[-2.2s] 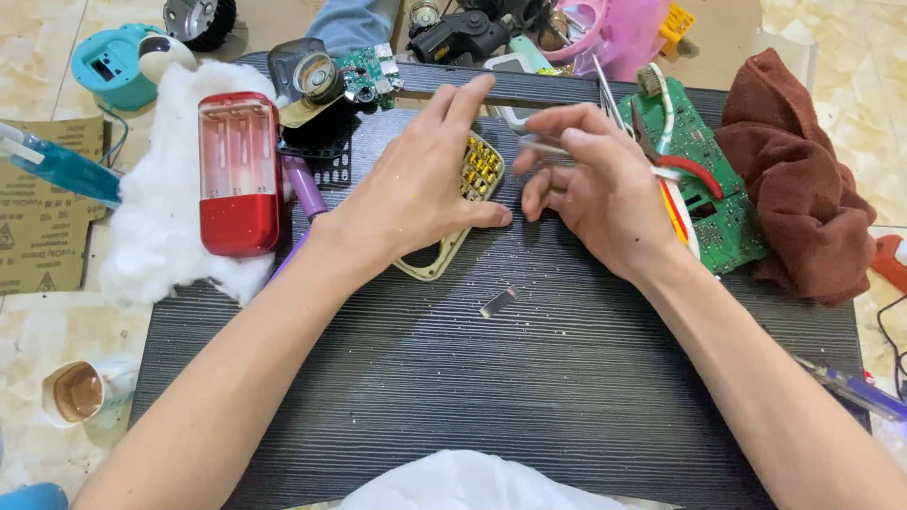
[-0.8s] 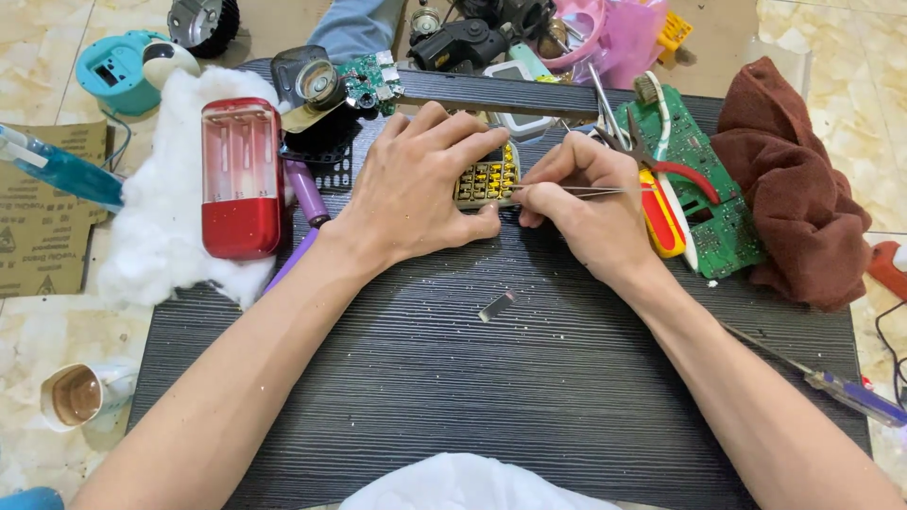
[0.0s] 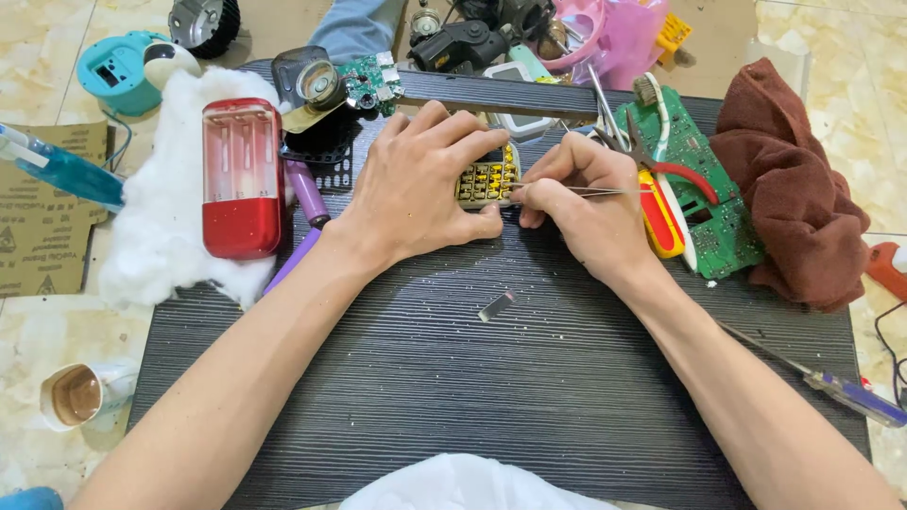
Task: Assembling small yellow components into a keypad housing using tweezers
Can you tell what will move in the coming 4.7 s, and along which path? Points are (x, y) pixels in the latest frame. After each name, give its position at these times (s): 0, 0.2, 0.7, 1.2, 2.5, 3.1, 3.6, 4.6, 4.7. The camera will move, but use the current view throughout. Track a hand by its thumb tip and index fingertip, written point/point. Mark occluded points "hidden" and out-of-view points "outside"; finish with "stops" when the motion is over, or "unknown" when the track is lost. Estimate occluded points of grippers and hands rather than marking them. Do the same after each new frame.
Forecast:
right hand: (515, 190)/(544, 197) (519, 188)/(548, 195) (516, 190)/(544, 199) (518, 192)/(546, 200) (515, 197)/(545, 202) (519, 174)/(540, 179) (514, 185)/(539, 190) (518, 172)/(540, 180) (522, 172)/(541, 176)

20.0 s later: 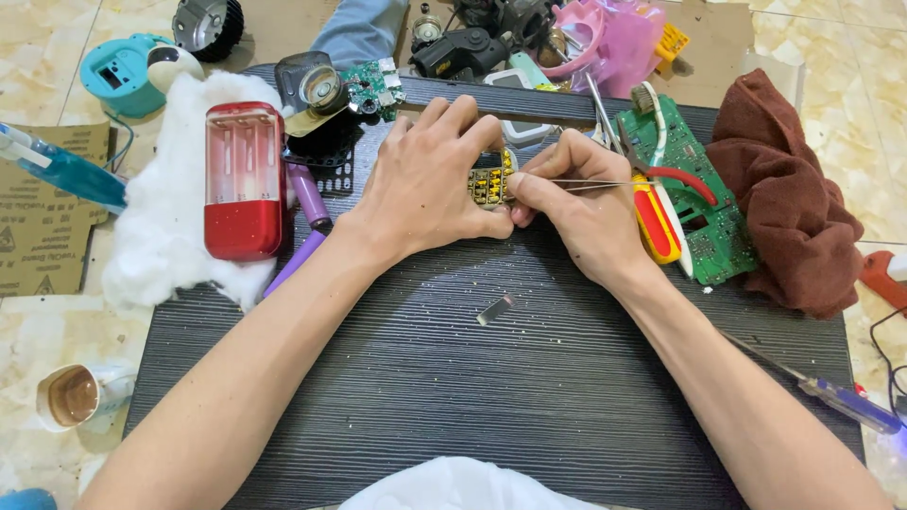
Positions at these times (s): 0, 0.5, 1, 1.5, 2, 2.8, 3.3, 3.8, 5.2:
metal tweezers: (575, 183) (599, 174) (587, 173) stops
left hand: (516, 221)/(490, 154) (526, 204)/(480, 153) (534, 202)/(467, 160) stops
right hand: (507, 178)/(540, 192) (536, 165)/(556, 163) (521, 169)/(538, 177) stops

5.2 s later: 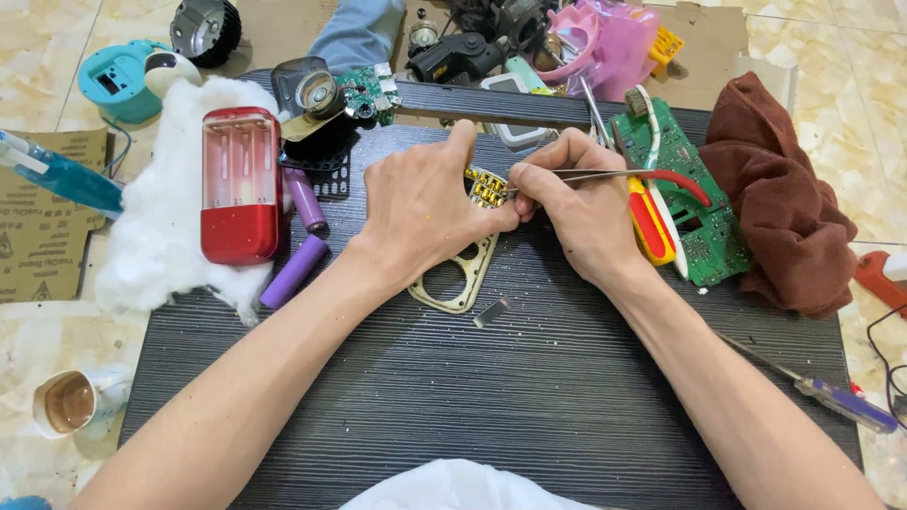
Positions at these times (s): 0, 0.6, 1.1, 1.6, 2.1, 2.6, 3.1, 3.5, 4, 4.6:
metal tweezers: (581, 174) (581, 176) (578, 176) (578, 169) (576, 171) (581, 168) (567, 170) stops
left hand: (532, 203)/(460, 163) (529, 205)/(459, 161) (527, 205)/(459, 163) (524, 208)/(460, 161) (508, 228)/(481, 163) (499, 219)/(477, 150) (494, 220)/(477, 159) (495, 227)/(476, 160) (499, 227)/(472, 162) (502, 230)/(475, 154)

